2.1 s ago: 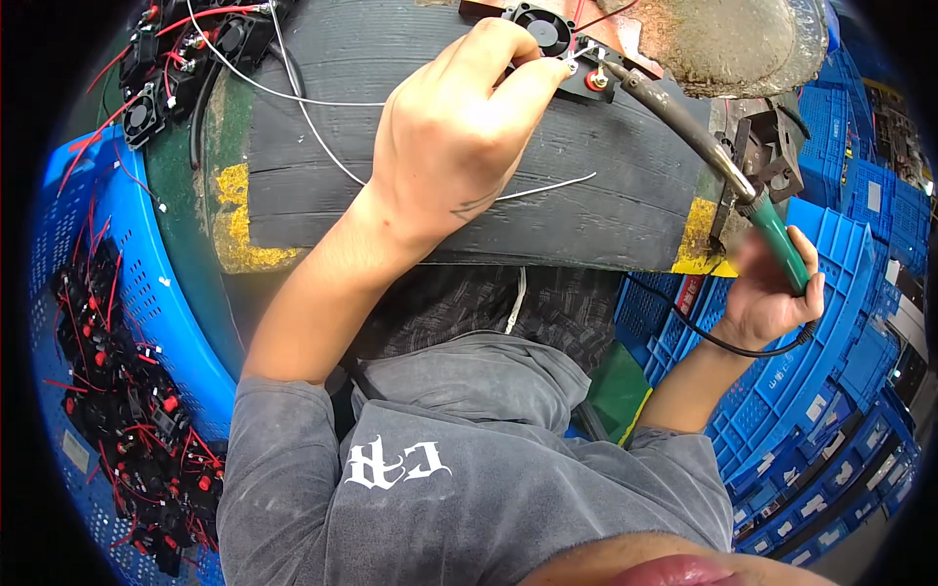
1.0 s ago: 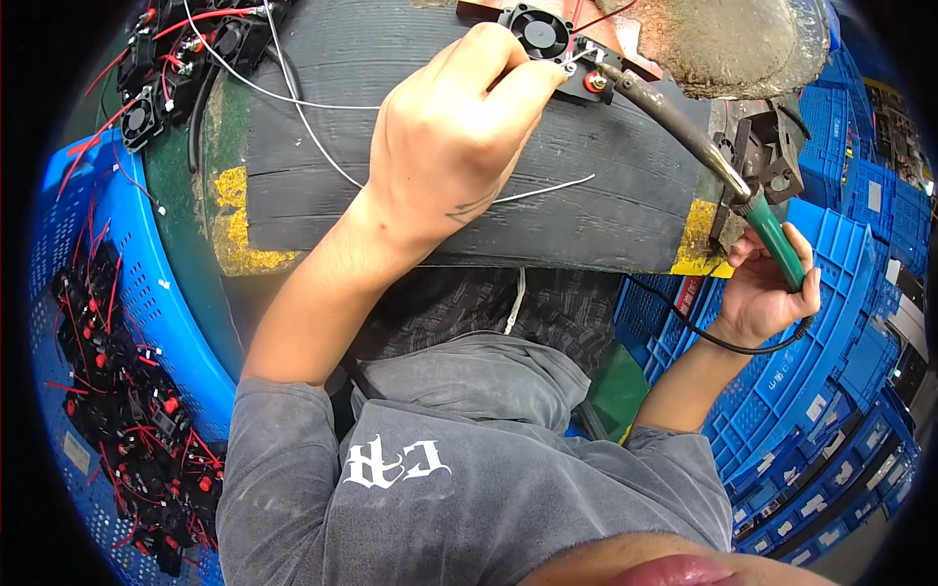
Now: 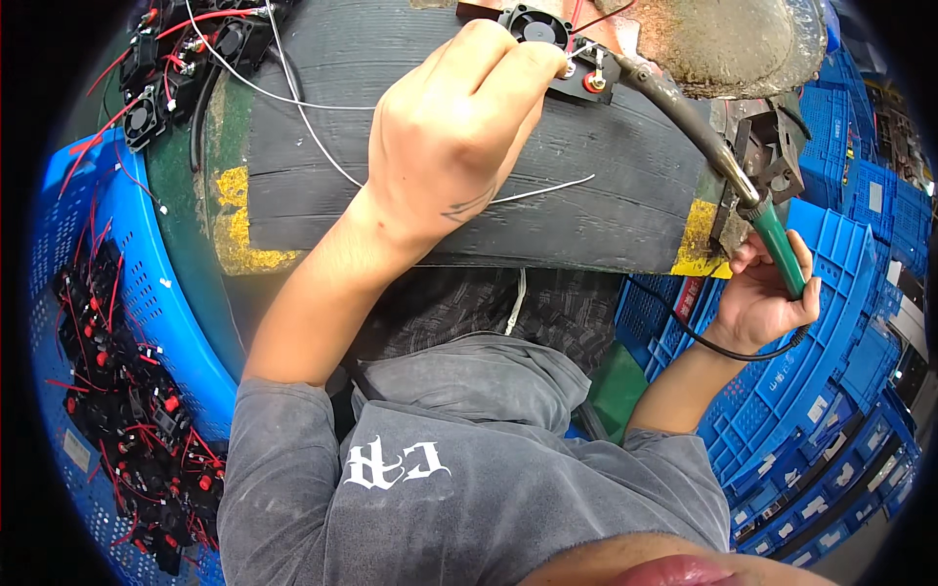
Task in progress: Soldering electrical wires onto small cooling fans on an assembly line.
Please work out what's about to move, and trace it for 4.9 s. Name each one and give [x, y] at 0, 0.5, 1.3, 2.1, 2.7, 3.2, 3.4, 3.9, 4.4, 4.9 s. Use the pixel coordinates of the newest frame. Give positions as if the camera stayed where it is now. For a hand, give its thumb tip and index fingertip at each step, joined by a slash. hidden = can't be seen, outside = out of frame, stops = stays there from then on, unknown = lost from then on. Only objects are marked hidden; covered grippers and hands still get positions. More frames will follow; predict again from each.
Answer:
green-handled soldering iron: [724, 163] [751, 226] [734, 290] [743, 311] [747, 312] [742, 324] [741, 330] [738, 344] [739, 351] [744, 340]
silver solder wire: [340, 107] [338, 108] [530, 147] [496, 189] [469, 235] stops
left hand: [526, 74]/[545, 64] [530, 85]/[555, 68] [456, 107]/[433, 65] [431, 152]/[420, 114] [423, 156]/[419, 122] [410, 168]/[408, 130] [399, 174]/[397, 131] [406, 167]/[406, 126] [398, 167]/[398, 128] [394, 173]/[394, 134]
right hand: [819, 288]/[790, 226] [801, 341]/[790, 294] [762, 373]/[754, 334] [774, 398]/[767, 357] [771, 397]/[769, 356] [746, 401]/[761, 370] [739, 405]/[750, 388] [717, 443]/[731, 421] [713, 451]/[730, 428] [722, 436]/[734, 421]

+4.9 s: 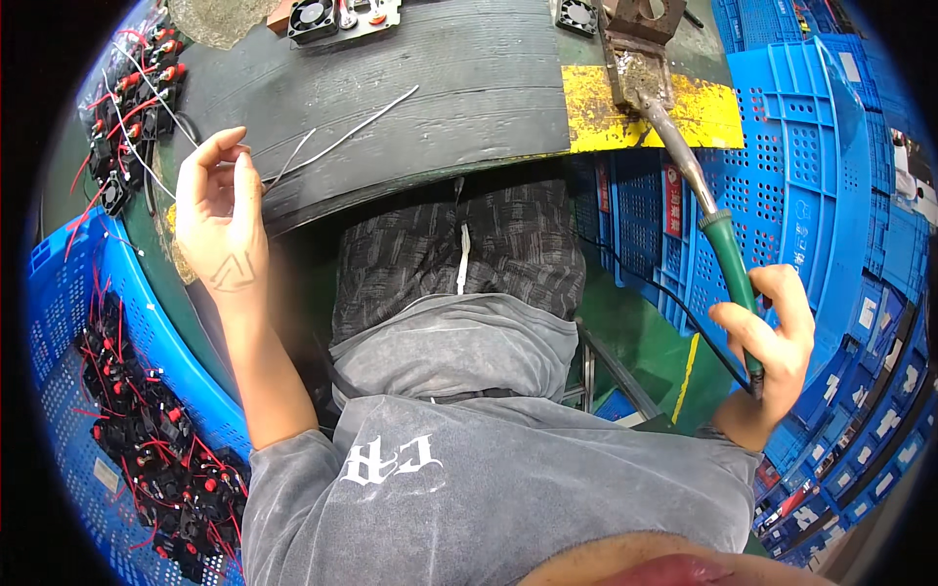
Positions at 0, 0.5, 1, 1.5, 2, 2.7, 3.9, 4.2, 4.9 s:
green-handled soldering iron: [703, 198] [699, 205] [680, 144] [567, 106] [573, 93] [588, 105] [586, 71] [584, 72] [577, 80]
black fan assembly with red wires: [342, 16] [342, 16] [342, 16] [356, 12] [300, 111] [122, 62] hidden hidden hidden
black fan assembly with red wires: hidden hidden hidden hidden hidden hidden hidden [111, 326] [90, 321]
left hand: [248, 158]/[240, 132] [249, 158]/[243, 133] [277, 133]/[282, 110] [333, 47]/outside [282, 165]/[265, 79] unknown
right hand: [726, 340]/[732, 311] [723, 348]/[729, 318] [714, 267]/[707, 260] [644, 215]/[621, 192] [658, 203]/[635, 182] [670, 215]/[651, 196] [682, 185]/[660, 159] [678, 181]/[654, 154] [671, 187]/[646, 161]

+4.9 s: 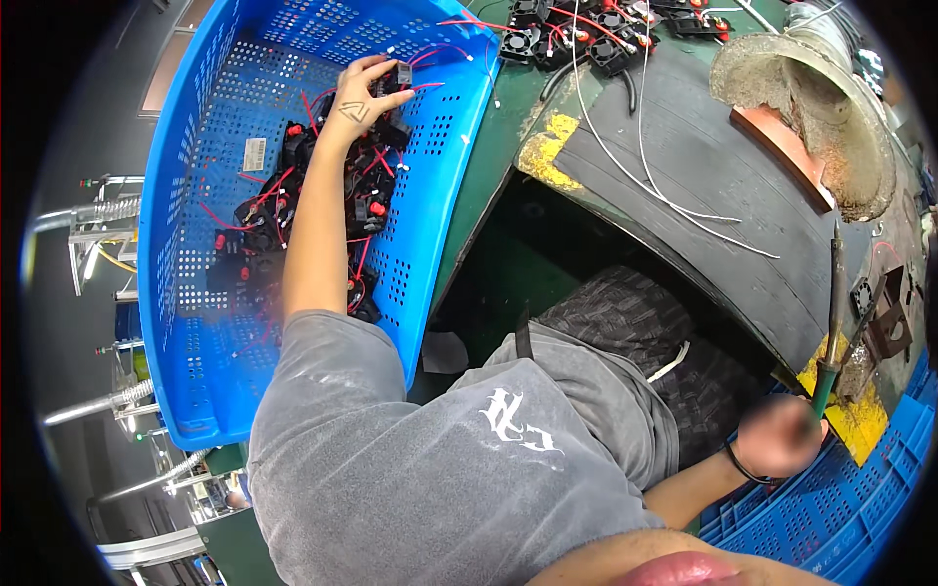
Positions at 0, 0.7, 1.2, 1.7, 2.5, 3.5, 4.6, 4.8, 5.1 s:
green-handled soldering iron: [832, 337] [833, 385] [828, 435] [840, 415] [842, 392] [831, 375] [830, 373] stops
silver solder wire: [648, 176] [648, 176] [648, 176] [648, 176] [648, 176] [648, 176] [648, 176] [668, 135] [670, 116]
black fan assembly with red wires: [393, 78] [358, 68] [617, 248] [753, 154] [779, 168] stops
left hand: [406, 94]/[392, 59] [309, 69]/[357, 34] [590, 264]/[652, 239] [753, 166]/[768, 141] [774, 171]/[771, 133] [762, 173]/[754, 129] [708, 215]/[714, 199] [684, 220]/[693, 211] [686, 196]/[692, 189]
right hand: [815, 446]/[820, 418] [797, 486]/[806, 463] [776, 528]/[784, 513] [790, 520]/[800, 499] [806, 505]/[806, 482] [808, 492]/[811, 461] [807, 492]/[814, 455] [814, 485]/[818, 447] [810, 488]/[814, 454]

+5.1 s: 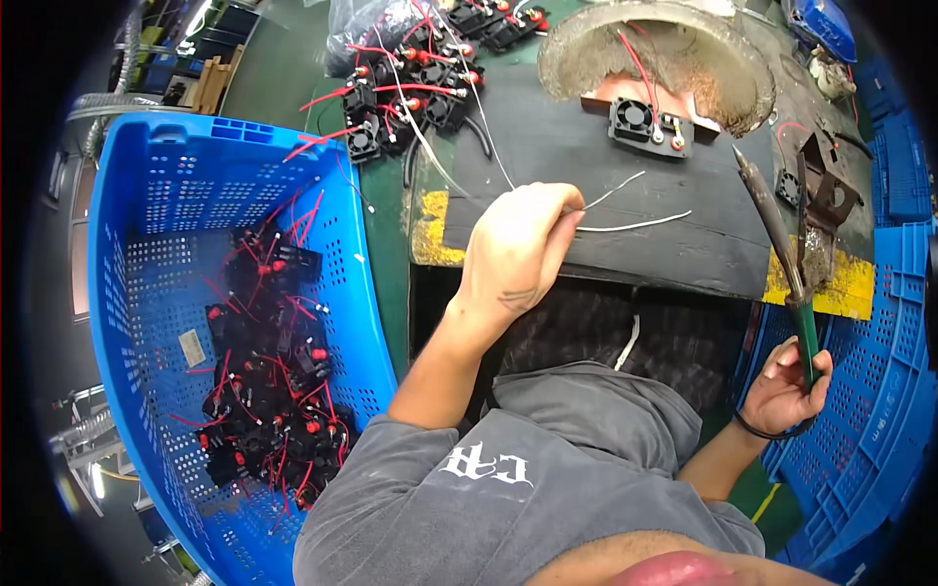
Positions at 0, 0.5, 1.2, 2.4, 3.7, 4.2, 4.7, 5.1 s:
green-handled soldering iron: [790, 271] [799, 279] [777, 229] [788, 206] [782, 200] [781, 198] stops
silver solder wire: [509, 182] [488, 149] [514, 101] [499, 97] [516, 99] stops
left hand: [572, 216]/[574, 207] [626, 160]/[635, 143] [617, 140]/[621, 128] [627, 98]/[643, 94] [640, 94]/[647, 95] stops
right hand: [827, 384]/[814, 355] [828, 405]/[833, 337] [850, 352]/[833, 285] [871, 302]/[848, 262] [875, 282]/[847, 246] [877, 280]/[848, 245] [872, 274]/[845, 239] [871, 270]/[844, 233]

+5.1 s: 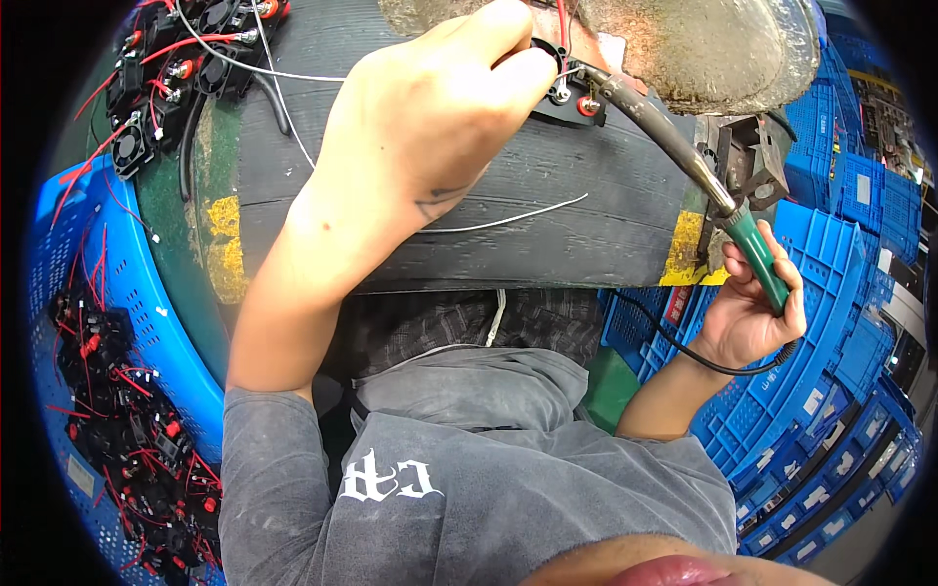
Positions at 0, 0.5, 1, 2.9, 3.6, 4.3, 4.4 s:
green-handled soldering iron: [706, 180] [708, 179] [710, 180] [726, 186] [716, 193] [704, 190] [703, 190]
silver solder wire: [311, 76] [317, 78] [317, 79] [309, 78] [345, 86] [339, 89] [336, 90]
left hand: [571, 46]/[584, 50] [577, 54]/[587, 60] [583, 58]/[586, 55] [576, 60]/[595, 54] [599, 102]/[608, 98] [584, 85]/[603, 80] [585, 87]/[604, 83]
right hand: [799, 298]/[781, 258] [801, 295]/[782, 257] [808, 301]/[785, 261] [826, 312]/[804, 270] [797, 312]/[781, 274] [791, 307]/[774, 269] [791, 308]/[773, 270]

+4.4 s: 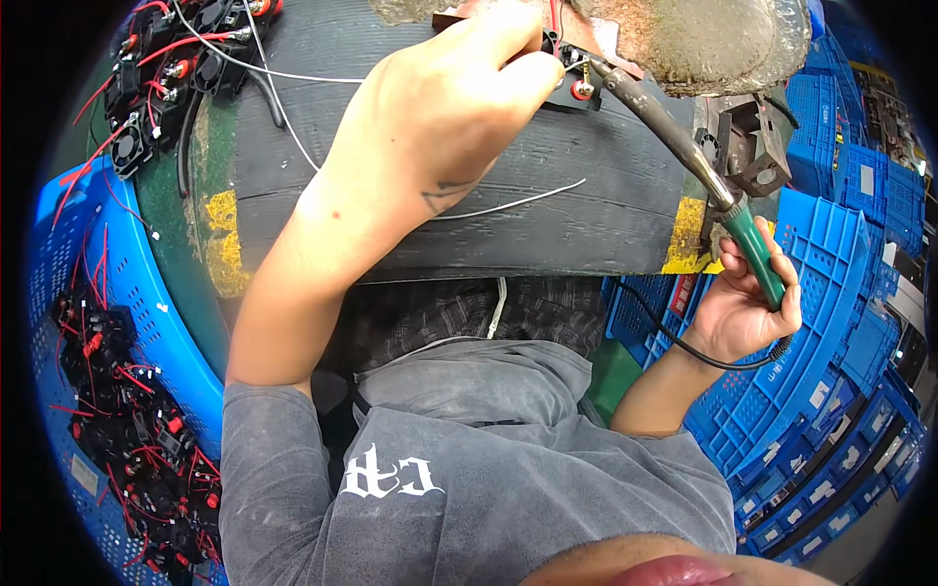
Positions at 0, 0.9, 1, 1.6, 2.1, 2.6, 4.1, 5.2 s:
green-handled soldering iron: [703, 174] [705, 177] [706, 176] [708, 170] [709, 170] [711, 172] [712, 180] [720, 186]
left hand: [573, 66]/[592, 60] [564, 73]/[580, 62] [568, 73]/[584, 63] [564, 71]/[591, 59] [565, 68]/[596, 55] [545, 75]/[563, 55] [569, 80]/[592, 65] [553, 87]/[570, 68]

